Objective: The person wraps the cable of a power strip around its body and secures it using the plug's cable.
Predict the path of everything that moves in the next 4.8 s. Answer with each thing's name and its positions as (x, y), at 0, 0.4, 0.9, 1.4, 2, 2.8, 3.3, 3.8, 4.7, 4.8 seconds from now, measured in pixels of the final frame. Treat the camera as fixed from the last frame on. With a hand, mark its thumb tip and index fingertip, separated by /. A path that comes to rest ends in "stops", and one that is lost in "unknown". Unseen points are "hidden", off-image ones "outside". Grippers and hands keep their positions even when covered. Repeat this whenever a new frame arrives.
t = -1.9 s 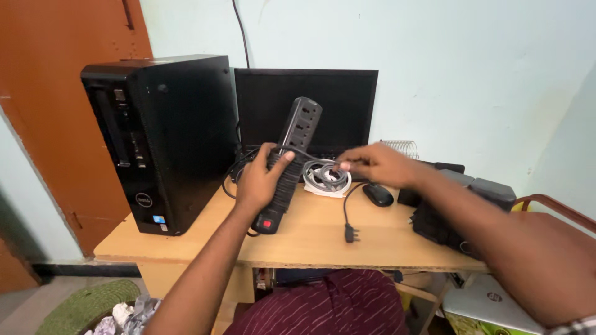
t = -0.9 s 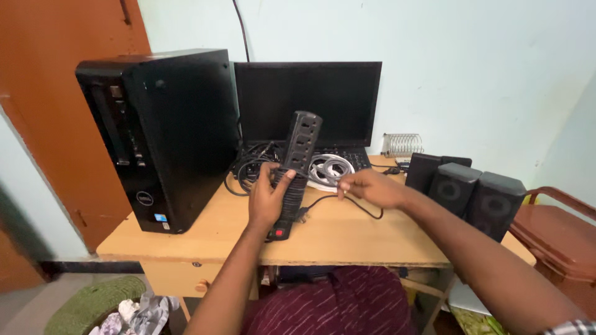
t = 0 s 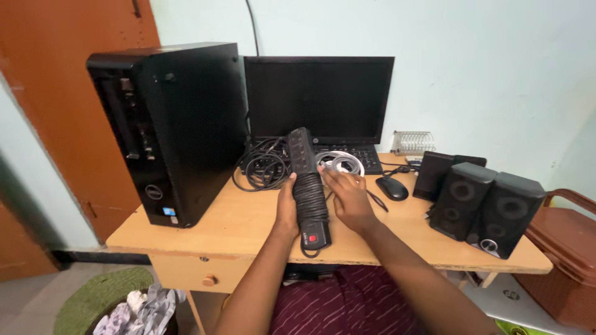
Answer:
black power strip with cable: (307, 189) (311, 194) (312, 196) (311, 195) (311, 193) (311, 195) (321, 176) (325, 165) (355, 204) (341, 202)
left hand: (293, 174)/(310, 177) (298, 179)/(309, 180) (299, 180)/(312, 186) (299, 180)/(315, 185) (299, 180)/(313, 184) (299, 182)/(315, 186) (305, 158)/(323, 166) (315, 141)/(327, 158) (361, 210)/(353, 185) (362, 220)/(346, 188)
right hand: (339, 194)/(321, 169) (321, 227)/(326, 175) (325, 238)/(322, 177) (326, 239)/(322, 178) (328, 237)/(323, 178) (328, 238)/(322, 179) (322, 228)/(334, 167) (321, 220)/(342, 154) (355, 182)/(350, 175) (352, 184)/(352, 171)

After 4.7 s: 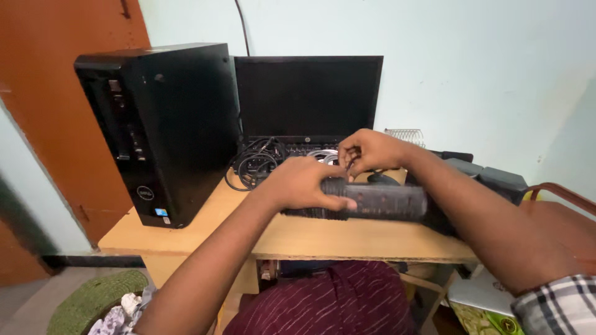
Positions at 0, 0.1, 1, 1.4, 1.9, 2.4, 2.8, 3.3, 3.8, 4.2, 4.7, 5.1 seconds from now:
black power strip with cable: (345, 200) (331, 198) (314, 160) (323, 158) (312, 155) (324, 192) (313, 151) (308, 156) (310, 159) (317, 171) (320, 170) (316, 187)
left hand: (350, 205)/(343, 181) (352, 215)/(336, 184) (323, 156)/(303, 144) (326, 148)/(312, 143) (302, 143)/(311, 148) (342, 195)/(325, 174) (327, 151)/(309, 135) (307, 140)/(299, 139) (306, 146)/(304, 144) (312, 154)/(315, 156) (310, 160)/(321, 156) (339, 197)/(325, 169)
right hand: (345, 178)/(340, 171) (342, 180)/(343, 168) (341, 164)/(331, 155) (345, 162)/(348, 160) (348, 174)/(349, 179) (336, 154)/(340, 140) (333, 151)/(328, 143) (338, 163)/(337, 160) (336, 173)/(323, 152) (356, 179)/(322, 163) (348, 159)/(340, 145) (331, 164)/(333, 145)

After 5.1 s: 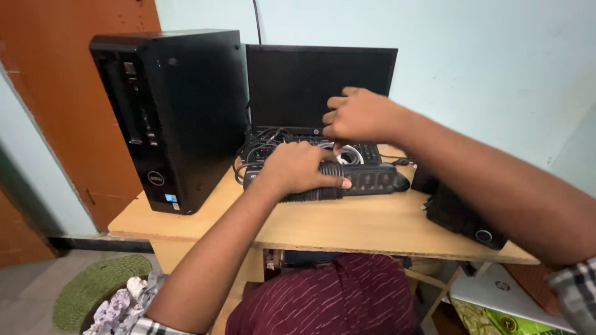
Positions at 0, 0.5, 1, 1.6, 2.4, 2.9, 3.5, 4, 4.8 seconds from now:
black power strip with cable: (326, 181) (317, 176) (311, 205) stops
left hand: (350, 191)/(335, 163) (342, 178)/(318, 164) (331, 204)/(316, 188) (329, 200)/(316, 191) (329, 199)/(315, 191) (328, 199)/(315, 192) (327, 198)/(315, 190) (327, 199)/(314, 191) (330, 203)/(318, 192)
right hand: (343, 158)/(345, 138) (329, 160)/(325, 152) (333, 174)/(323, 176) (340, 200)/(329, 189) (344, 198)/(339, 186) (346, 198)/(339, 186) (351, 196)/(348, 195) (349, 196)/(343, 195) (342, 190)/(333, 184)

